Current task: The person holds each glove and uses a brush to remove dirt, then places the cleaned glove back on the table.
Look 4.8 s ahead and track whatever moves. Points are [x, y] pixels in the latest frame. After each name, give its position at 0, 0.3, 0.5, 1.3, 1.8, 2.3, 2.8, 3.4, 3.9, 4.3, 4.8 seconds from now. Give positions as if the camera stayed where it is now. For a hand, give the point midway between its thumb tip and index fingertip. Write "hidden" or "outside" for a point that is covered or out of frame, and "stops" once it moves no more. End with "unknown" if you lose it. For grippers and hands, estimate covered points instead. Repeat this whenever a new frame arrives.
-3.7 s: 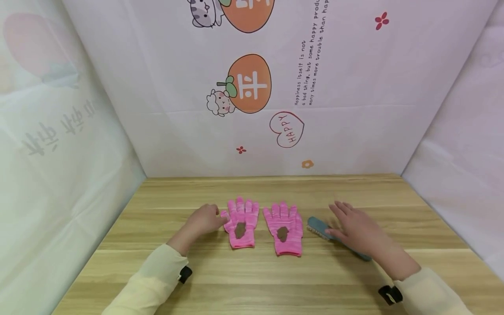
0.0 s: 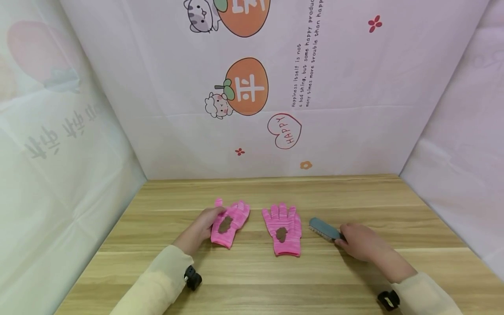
pink glove with brown stain: [229, 223] [228, 223] [227, 222] [230, 222] [238, 221] [241, 222] stops
gray-blue cleaning brush: [335, 234] [335, 231] [336, 228] [327, 214] [315, 211] [297, 214] [273, 224] [268, 228] [268, 231] [269, 233] [275, 234]
left hand: [232, 212] [231, 210] [229, 209] [231, 210] [238, 208] [243, 208] [248, 209] [248, 205] [250, 207] [249, 209] [245, 207]
right hand: [345, 242] [345, 239] [346, 235] [336, 220] [324, 217] [306, 222] [283, 232] [277, 236] [277, 239] [280, 241] [284, 241]

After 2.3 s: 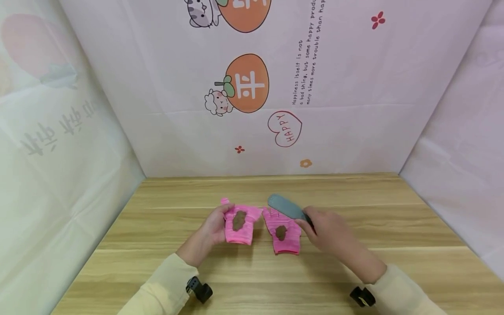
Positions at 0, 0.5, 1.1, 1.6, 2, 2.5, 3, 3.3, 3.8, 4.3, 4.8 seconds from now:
gray-blue cleaning brush: [297, 213] [273, 223] [268, 227] [268, 229] [269, 232] [275, 233] [285, 231] [280, 223] [267, 227] [268, 230] [270, 231]
right hand: [306, 221] [283, 231] [277, 235] [277, 238] [280, 239] [284, 239] [295, 239] [290, 231] [278, 236] stops

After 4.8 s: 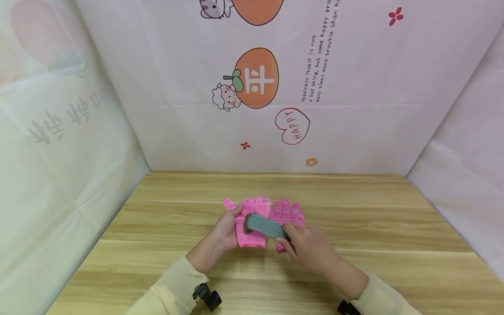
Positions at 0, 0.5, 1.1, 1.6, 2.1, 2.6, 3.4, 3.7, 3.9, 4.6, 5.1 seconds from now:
gray-blue cleaning brush: [276, 230] [282, 232] [291, 223] [275, 225] [272, 229] [276, 231] [285, 232] [289, 230] [288, 223] [272, 229] [274, 232]
right hand: [286, 237] [290, 236] [299, 229] [286, 234] [281, 238] [287, 240] [294, 238] [300, 238] [298, 231] [281, 237] [284, 239]

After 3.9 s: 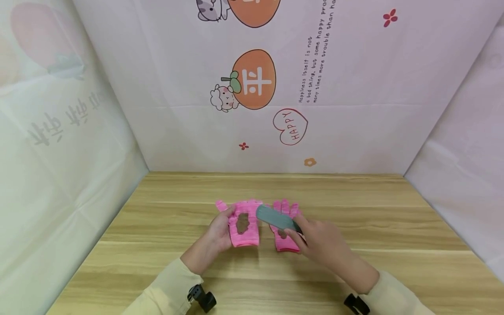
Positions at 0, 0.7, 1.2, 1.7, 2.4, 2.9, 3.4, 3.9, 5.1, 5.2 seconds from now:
gray-blue cleaning brush: [286, 222] [270, 229] [272, 231] [275, 232] [285, 232] [281, 221] [271, 229] [273, 230] [284, 226] [283, 225]
right hand: [296, 230] [279, 236] [282, 239] [284, 238] [294, 239] [291, 231] [280, 237] [285, 239] [294, 234] [292, 234]

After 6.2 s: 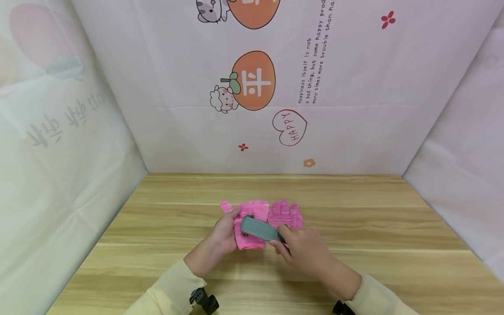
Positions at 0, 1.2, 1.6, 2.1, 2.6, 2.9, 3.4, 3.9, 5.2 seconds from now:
gray-blue cleaning brush: [271, 233] [287, 224] [282, 224] [272, 227] [274, 231] [276, 232] [283, 234] [293, 230] [276, 230]
right hand: [280, 242] [297, 233] [292, 233] [284, 236] [285, 240] [285, 239] [291, 241] [302, 237] [287, 239]

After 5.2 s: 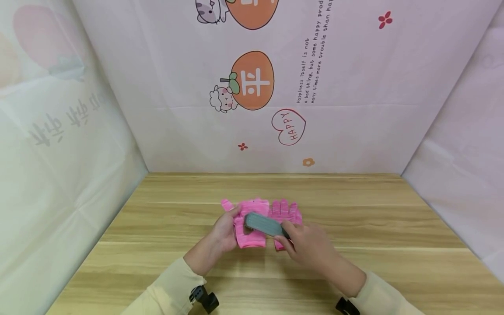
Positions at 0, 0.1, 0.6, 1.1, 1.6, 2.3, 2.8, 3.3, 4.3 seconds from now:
gray-blue cleaning brush: [275, 228] [276, 228] [282, 231] [289, 230] [288, 212] [270, 227] [275, 229] [279, 231] [280, 221]
right hand: [285, 237] [286, 238] [288, 235] [298, 238] [300, 221] [280, 236] [285, 239] [288, 238] [292, 232]

